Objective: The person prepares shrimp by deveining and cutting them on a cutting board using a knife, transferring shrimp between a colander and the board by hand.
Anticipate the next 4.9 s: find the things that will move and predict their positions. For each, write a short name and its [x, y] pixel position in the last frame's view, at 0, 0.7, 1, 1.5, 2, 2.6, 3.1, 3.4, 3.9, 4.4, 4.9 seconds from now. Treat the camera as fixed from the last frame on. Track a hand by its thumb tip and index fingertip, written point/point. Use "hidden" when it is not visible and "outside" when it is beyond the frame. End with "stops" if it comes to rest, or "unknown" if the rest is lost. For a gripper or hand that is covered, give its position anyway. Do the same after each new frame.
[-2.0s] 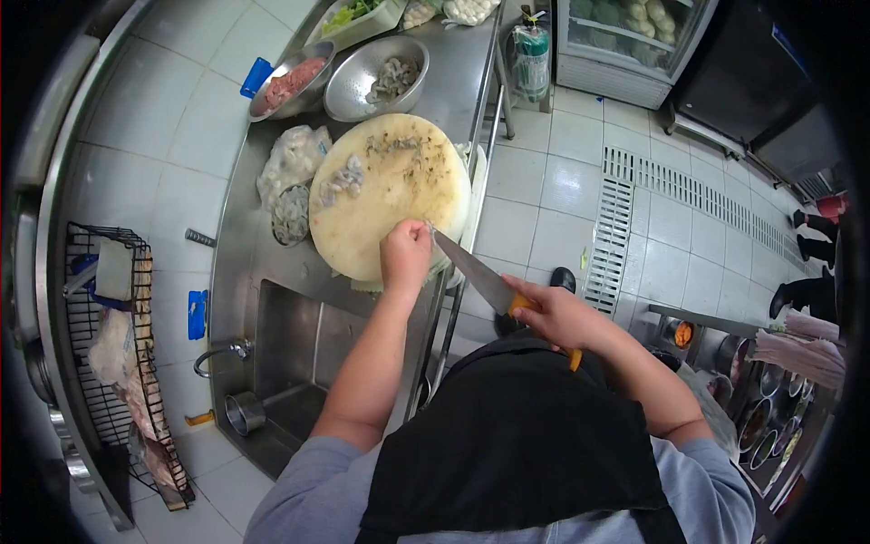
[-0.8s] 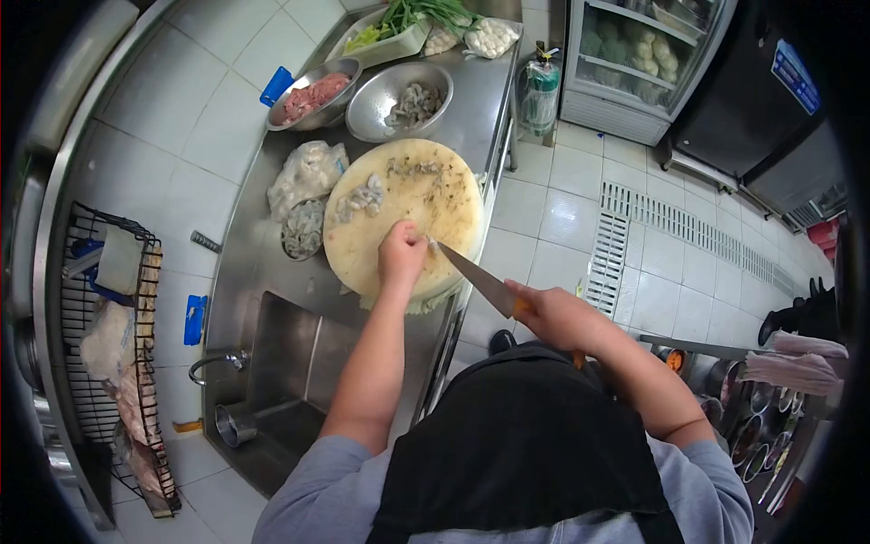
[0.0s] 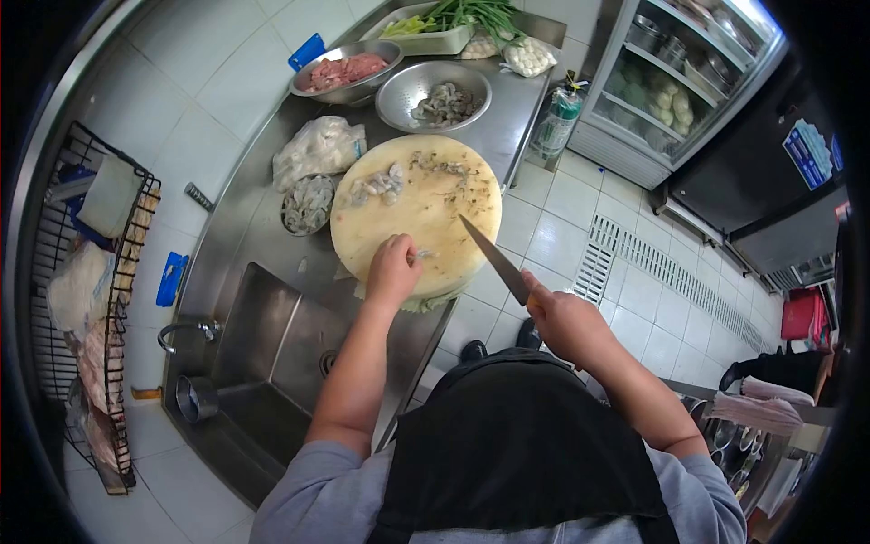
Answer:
kitchen knife with orange handle: [514, 279] [508, 266] [511, 273] [504, 299] [502, 302] [491, 306] [489, 315] [494, 321] [508, 308] stops
raw peeled shrimp: [419, 254] [282, 206] hidden hidden hidden hidden hidden hidden hidden hidden hidden
raw peeled shrimp: hidden hidden hidden [378, 195] [420, 248] [423, 248] [419, 257] [420, 255] [416, 248] [408, 236] [296, 214]
left hand: [412, 258]/[407, 253] [287, 202]/[279, 200] [306, 198]/[302, 192] [377, 206]/[380, 198] [417, 252]/[415, 248] [419, 251]/[419, 247] [412, 249]/[411, 250] [417, 251]/[417, 254] [416, 246]/[413, 244] [415, 244]/[410, 237] [291, 203]/[293, 205]
right hand: [537, 307]/[528, 276] [533, 294]/[523, 260] [534, 301]/[526, 268] [529, 323]/[515, 287] [522, 324]/[513, 288] [509, 325]/[500, 292] [507, 332]/[495, 300] [511, 337]/[498, 306] [527, 329]/[516, 295] [528, 336]/[520, 301] [532, 337]/[523, 299]

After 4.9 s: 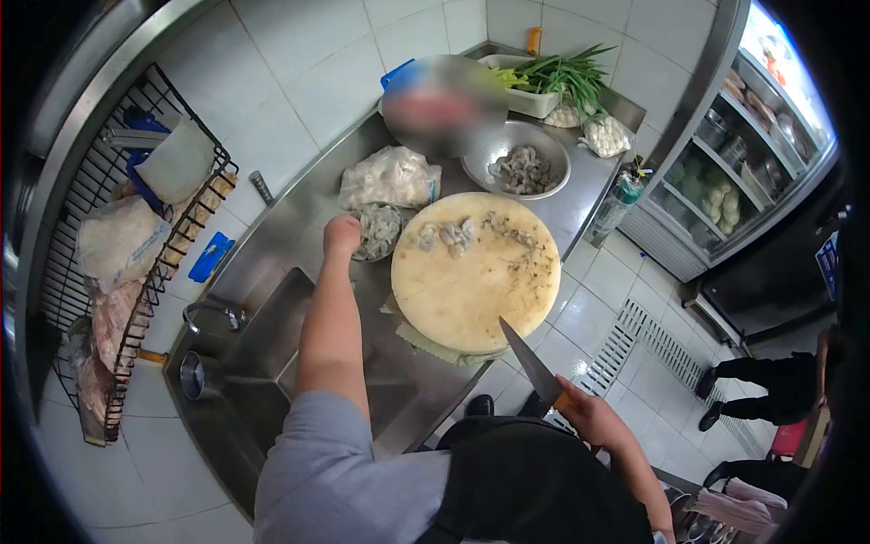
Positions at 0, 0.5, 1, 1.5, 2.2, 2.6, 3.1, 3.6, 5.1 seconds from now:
kitchen knife with orange handle: [542, 379] [541, 374] [543, 379] [542, 380] [545, 390] [562, 380] [541, 381] [539, 381] [552, 406]
raw peeled shrimp: hidden hidden hidden hidden [444, 246] [492, 306] [489, 313] [490, 314] [486, 321]
left hand: [356, 225]/[357, 227] [384, 218]/[369, 202] [386, 220]/[369, 203] [450, 232]/[451, 217] [441, 246]/[437, 241] [492, 304]/[493, 296] [489, 314]/[487, 309] [491, 315]/[487, 314] [485, 312]/[479, 316]
right hand: [562, 415]/[561, 379] [561, 406]/[559, 372] [561, 408]/[558, 372] [557, 410]/[558, 374] [556, 418]/[558, 382] [572, 412]/[577, 376] [554, 410]/[554, 377] [551, 406]/[550, 373] [563, 435]/[560, 400]

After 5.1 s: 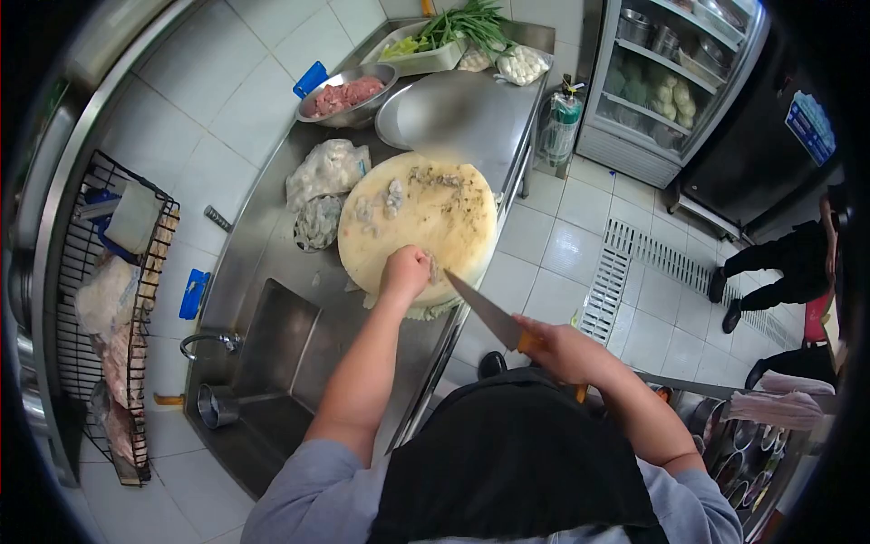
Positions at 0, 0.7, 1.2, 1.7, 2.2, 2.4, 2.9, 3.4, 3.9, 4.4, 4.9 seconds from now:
kitchen knife with orange handle: [506, 329] [493, 305] [487, 325] [492, 315] [476, 322] [505, 268] [493, 299] [493, 303] [498, 305] [485, 308] [484, 314]
raw peeled shrimp: [432, 268] [429, 268] [432, 265] [436, 266] [406, 272] [365, 257] [338, 203] hidden hidden hidden hidden
raw peeled shrimp: hidden hidden hidden hidden hidden hidden hidden [373, 209] [424, 256] stops
left hand: [428, 259]/[425, 266] [423, 257]/[417, 262] [423, 255]/[417, 255] [434, 260]/[422, 255] [400, 277]/[394, 274] [361, 259]/[355, 259] [338, 200]/[339, 201] [371, 217]/[365, 213] [424, 258]/[419, 254] [423, 258]/[425, 259] [422, 258]/[423, 261]
right hand: [525, 357]/[516, 322] [511, 322]/[501, 289] [508, 342]/[497, 311] [513, 338]/[509, 305] [501, 343]/[489, 309] [523, 297]/[516, 261] [514, 327]/[503, 294] [516, 330]/[505, 295] [513, 327]/[506, 288] [502, 328]/[496, 295] [499, 333]/[492, 301]

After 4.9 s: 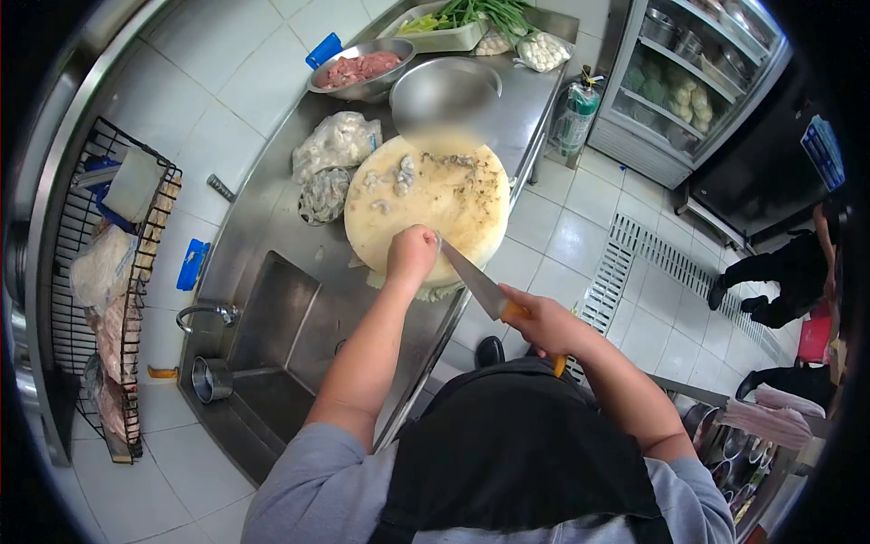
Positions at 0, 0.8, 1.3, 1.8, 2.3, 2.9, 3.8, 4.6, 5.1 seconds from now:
kitchen knife with orange handle: [493, 299] [500, 299] [498, 291] [501, 292] [511, 242] [513, 282] [507, 290] [493, 294] [487, 289]
raw peeled shrimp: [436, 239] [435, 235] [439, 239] [399, 249] [366, 260] [302, 186] hidden hidden hidden
left hand: [432, 238]/[432, 240] [435, 237]/[430, 231] [442, 241]/[430, 237] [398, 248]/[393, 243] [363, 255]/[358, 253] [300, 184]/[298, 182] [430, 238]/[426, 238] stops
right hand: [509, 320]/[502, 286] [515, 315]/[507, 281] [517, 309]/[510, 277] [518, 310]/[511, 279] [532, 271]/[520, 239] [536, 308]/[530, 277] [529, 317]/[521, 279] [509, 316]/[506, 284] [500, 309]/[495, 277]

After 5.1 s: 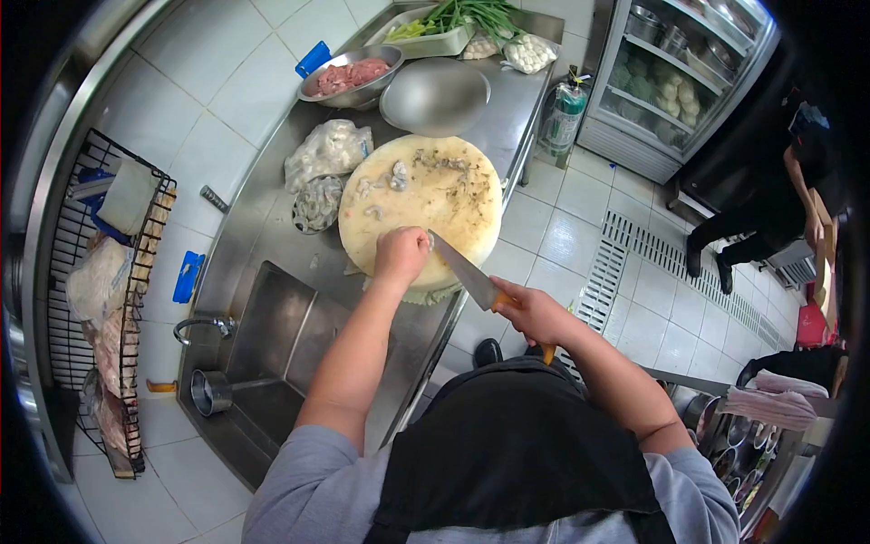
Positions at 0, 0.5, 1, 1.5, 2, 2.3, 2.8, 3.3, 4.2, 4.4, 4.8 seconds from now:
kitchen knife with orange handle: [484, 290] [491, 311] [506, 307] [510, 315] [515, 316] [519, 318] [517, 312] [521, 316] [520, 313] [539, 304] [516, 309]
raw peeled shrimp: [430, 241] [429, 252] [430, 240] [329, 192] hidden hidden hidden hidden hidden hidden hidden
left hand: [425, 241]/[425, 243] [423, 244]/[423, 247] [430, 244]/[425, 240] [327, 177]/[318, 180] [406, 175]/[395, 152] [385, 183]/[389, 173] [393, 170]/[393, 168] [373, 144]/[373, 138] [426, 243]/[429, 229] [432, 237]/[439, 229] [437, 247]/[437, 243]
right hand: [498, 309]/[492, 277] [508, 330]/[499, 298] [523, 328]/[516, 295] [532, 341]/[525, 304] [532, 337]/[521, 302] [537, 337]/[527, 301] [534, 330]/[522, 292] [539, 336]/[528, 300] [539, 332]/[528, 297] [559, 331]/[551, 296] [533, 331]/[529, 298]

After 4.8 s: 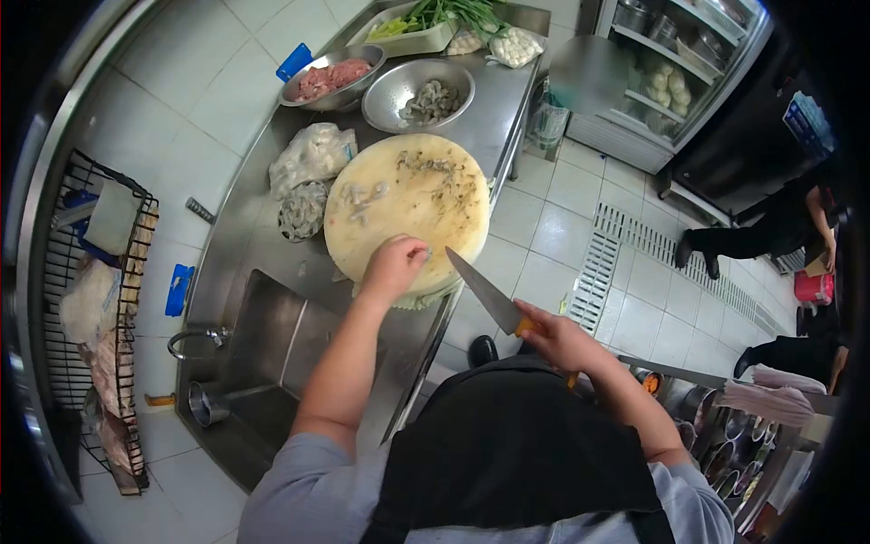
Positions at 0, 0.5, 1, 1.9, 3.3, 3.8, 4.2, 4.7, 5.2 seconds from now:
kitchen knife with orange handle: [506, 314] [491, 304] [487, 304] [496, 325] [496, 305] [505, 290] [502, 291] [501, 294] [482, 287]
raw peeled shrimp: [424, 253] [426, 253] [426, 257] [424, 263] [401, 278] [303, 217] hidden hidden hidden
raw peeled shrimp: hidden hidden hidden hidden hidden hidden [345, 195] [359, 198] [406, 239]
left hand: [423, 254]/[424, 248] [422, 255]/[422, 250] [424, 255]/[422, 251] [423, 254]/[416, 246] [398, 263]/[393, 255] [306, 217]/[297, 211] [336, 184]/[329, 183] [350, 191]/[356, 185] [403, 237]/[399, 234]
right hand: [523, 336]/[518, 303] [511, 325]/[504, 292] [504, 322]/[494, 289] [517, 347]/[508, 313] [516, 328]/[510, 294] [526, 317]/[522, 284] [523, 320]/[516, 282] [521, 322]/[513, 283] [502, 313]/[495, 277]

